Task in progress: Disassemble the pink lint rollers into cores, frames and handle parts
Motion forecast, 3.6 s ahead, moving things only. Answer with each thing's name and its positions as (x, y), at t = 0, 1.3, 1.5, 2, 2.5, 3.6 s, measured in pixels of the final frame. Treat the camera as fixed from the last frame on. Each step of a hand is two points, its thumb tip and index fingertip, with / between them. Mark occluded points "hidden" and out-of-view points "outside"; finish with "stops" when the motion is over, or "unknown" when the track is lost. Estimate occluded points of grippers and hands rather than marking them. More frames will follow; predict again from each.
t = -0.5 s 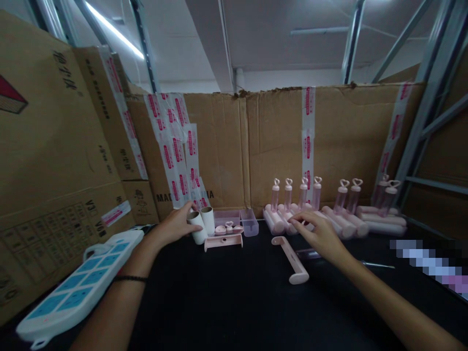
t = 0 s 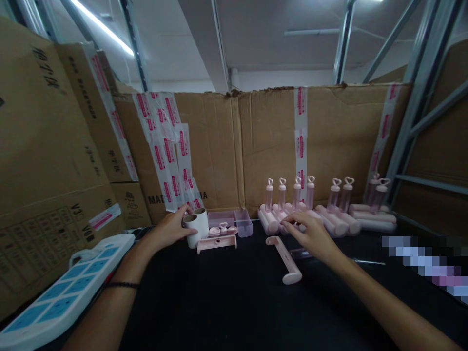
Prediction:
pink roller frame: (284, 259) (280, 239) (276, 238) (269, 241) (284, 265) (285, 280)
clear-handled screwdriver: (366, 261) (366, 261) (366, 261) (373, 236) (380, 211) (352, 247)
left hand: (198, 231)/(194, 218) (279, 250)/(280, 236) (274, 247)/(272, 242) (268, 247)/(268, 241) (286, 275)/(285, 259) (294, 298)/(294, 279)
right hand: (285, 223)/(284, 229) (275, 254)/(275, 239) (282, 248)/(274, 235) (336, 255)/(330, 252) (410, 206)/(391, 203) (370, 228)/(358, 238)

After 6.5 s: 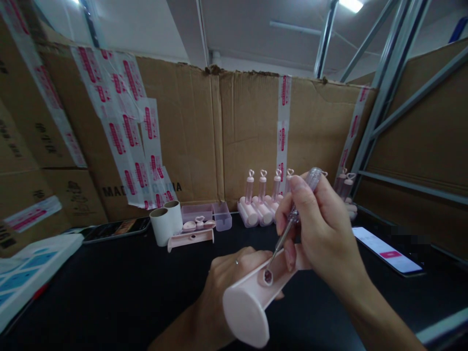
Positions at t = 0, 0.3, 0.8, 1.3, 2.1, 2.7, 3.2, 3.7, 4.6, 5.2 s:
pink roller frame: (266, 282) (266, 282) (268, 287) (277, 292) (259, 243) (270, 241) (203, 264) (173, 264) (183, 269) (183, 269)
clear pink handle tube: hidden hidden hidden hidden hidden (228, 247) (254, 270) (259, 275) (224, 226) (239, 227)
pink heart-loop handle cap: hidden hidden hidden hidden hidden hidden hidden hidden (247, 240) (264, 227)
left hand: (284, 294)/(277, 261) (281, 297)/(274, 266) (281, 297)/(277, 272) (280, 299)/(280, 277) (257, 263)/(254, 258) (238, 240)/(245, 240) (261, 269)/(267, 270) (261, 276)/(268, 277) (213, 213)/(217, 214) (224, 220)/(227, 224)
right hand: (291, 178)/(292, 202) (297, 183)/(297, 206) (285, 187)/(289, 207) (283, 191)/(286, 211) (274, 253)/(266, 223) (279, 249)/(280, 250) (245, 261)/(239, 261) (193, 252)/(195, 245) (271, 240)/(263, 228) (259, 225)/(256, 230)

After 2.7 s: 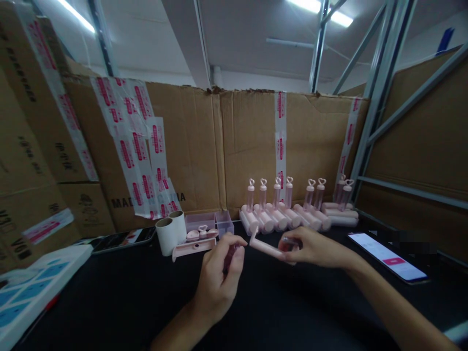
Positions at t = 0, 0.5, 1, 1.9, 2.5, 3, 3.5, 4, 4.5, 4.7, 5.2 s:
pink roller frame: (269, 249) (209, 271) (184, 270) (190, 275) stops
clear pink handle tube: (231, 255) (255, 277) (260, 282) (227, 235) (241, 236) (251, 245) (255, 256) (257, 262) (207, 218) (182, 203) (180, 221)
pink heart-loop handle cap: hidden hidden hidden (249, 248) (266, 235) (264, 238) (263, 255) (265, 260) (254, 223) (228, 222) (229, 235)
left hand: (240, 249)/(246, 248) (262, 276)/(268, 277) (262, 283)/(269, 284) (216, 223)/(220, 223) (227, 229)/(229, 233) (252, 250)/(254, 238) (265, 259)/(259, 258) (272, 270)/(261, 272) (211, 212)/(216, 210) (191, 200)/(195, 196) (184, 208)/(180, 207)
right hand: (280, 257)/(282, 257) (248, 269)/(243, 269) (198, 260)/(200, 254) (273, 247)/(265, 235) (260, 233)/(258, 238) (259, 236)/(260, 246) (266, 241)/(268, 266) (267, 247)/(272, 275) (251, 221)/(257, 236) (226, 218)/(236, 229) (232, 230)/(231, 240)

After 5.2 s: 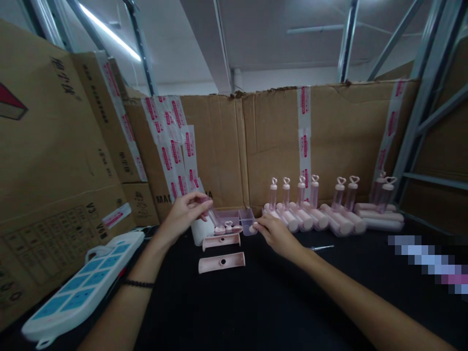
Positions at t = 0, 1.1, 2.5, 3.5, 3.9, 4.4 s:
clear pink handle tube: (211, 214) (228, 229) hidden hidden hidden hidden
left hand: (213, 202)/(209, 201) (227, 232)/(227, 224) (223, 219)/(222, 212) (262, 251)/(253, 258) (279, 274)/(270, 279) (287, 283)/(276, 290)
right hand: (255, 224)/(255, 233) (255, 226)/(253, 228) (218, 223)/(217, 216) (249, 229)/(248, 222) (259, 216)/(260, 213) (272, 213)/(276, 208)

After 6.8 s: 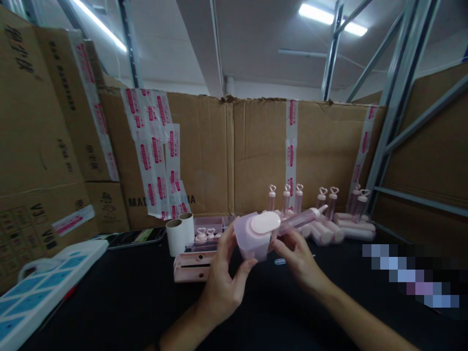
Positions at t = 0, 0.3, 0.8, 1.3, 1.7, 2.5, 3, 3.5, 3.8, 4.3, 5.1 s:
pink lint roller with white roll: (263, 233) (292, 208) (307, 199) (312, 200) (313, 200) (324, 195) (321, 197) (317, 199) (317, 197) (291, 227) (258, 279)
translucent pink roller cover: (250, 240) (231, 226) (248, 243) (259, 272) (267, 277) (258, 238) (248, 227) stops
left hand: (251, 257)/(236, 223) (226, 229)/(225, 213) (246, 236)/(247, 230) (248, 260)/(251, 256) (270, 288)/(275, 274) (264, 246)/(264, 249) (260, 243)/(260, 233) (256, 240)/(256, 229) (258, 236)/(258, 226) (263, 227)/(256, 219) (268, 278)/(264, 248)
right hand: (272, 240)/(269, 233) (297, 214)/(295, 212) (306, 205)/(300, 203) (308, 205)/(302, 203) (308, 204)/(301, 203) (312, 202)/(305, 202) (309, 204)/(302, 202) (307, 204)/(301, 203) (307, 204)/(300, 203) (268, 236)/(263, 232) (272, 275)/(262, 246)

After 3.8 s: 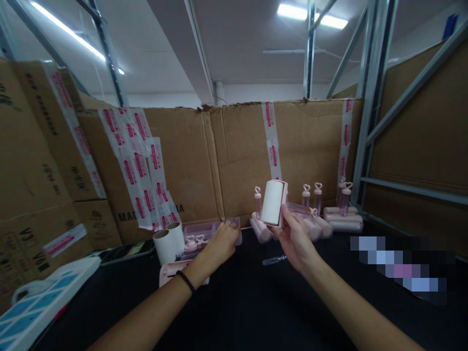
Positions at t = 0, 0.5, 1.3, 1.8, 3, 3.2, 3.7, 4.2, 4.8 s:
pink lint roller with white roll: (274, 203) (234, 239) (230, 279) (231, 274) (231, 268) (229, 266) (227, 263) (233, 262) (233, 261)
left hand: (245, 240)/(246, 230) (237, 233)/(234, 225) (240, 283)/(234, 255) (235, 274)/(231, 252) (230, 266)/(239, 255) (228, 267)/(237, 256) (233, 266)/(236, 251) (240, 269)/(242, 242) (239, 264)/(239, 242)
right hand: (283, 206)/(279, 205) (244, 242)/(240, 238) (237, 281)/(228, 254) (254, 278)/(244, 255) (260, 270)/(240, 252) (260, 270)/(240, 251) (257, 268)/(241, 251) (245, 266)/(238, 244) (245, 261)/(240, 248)

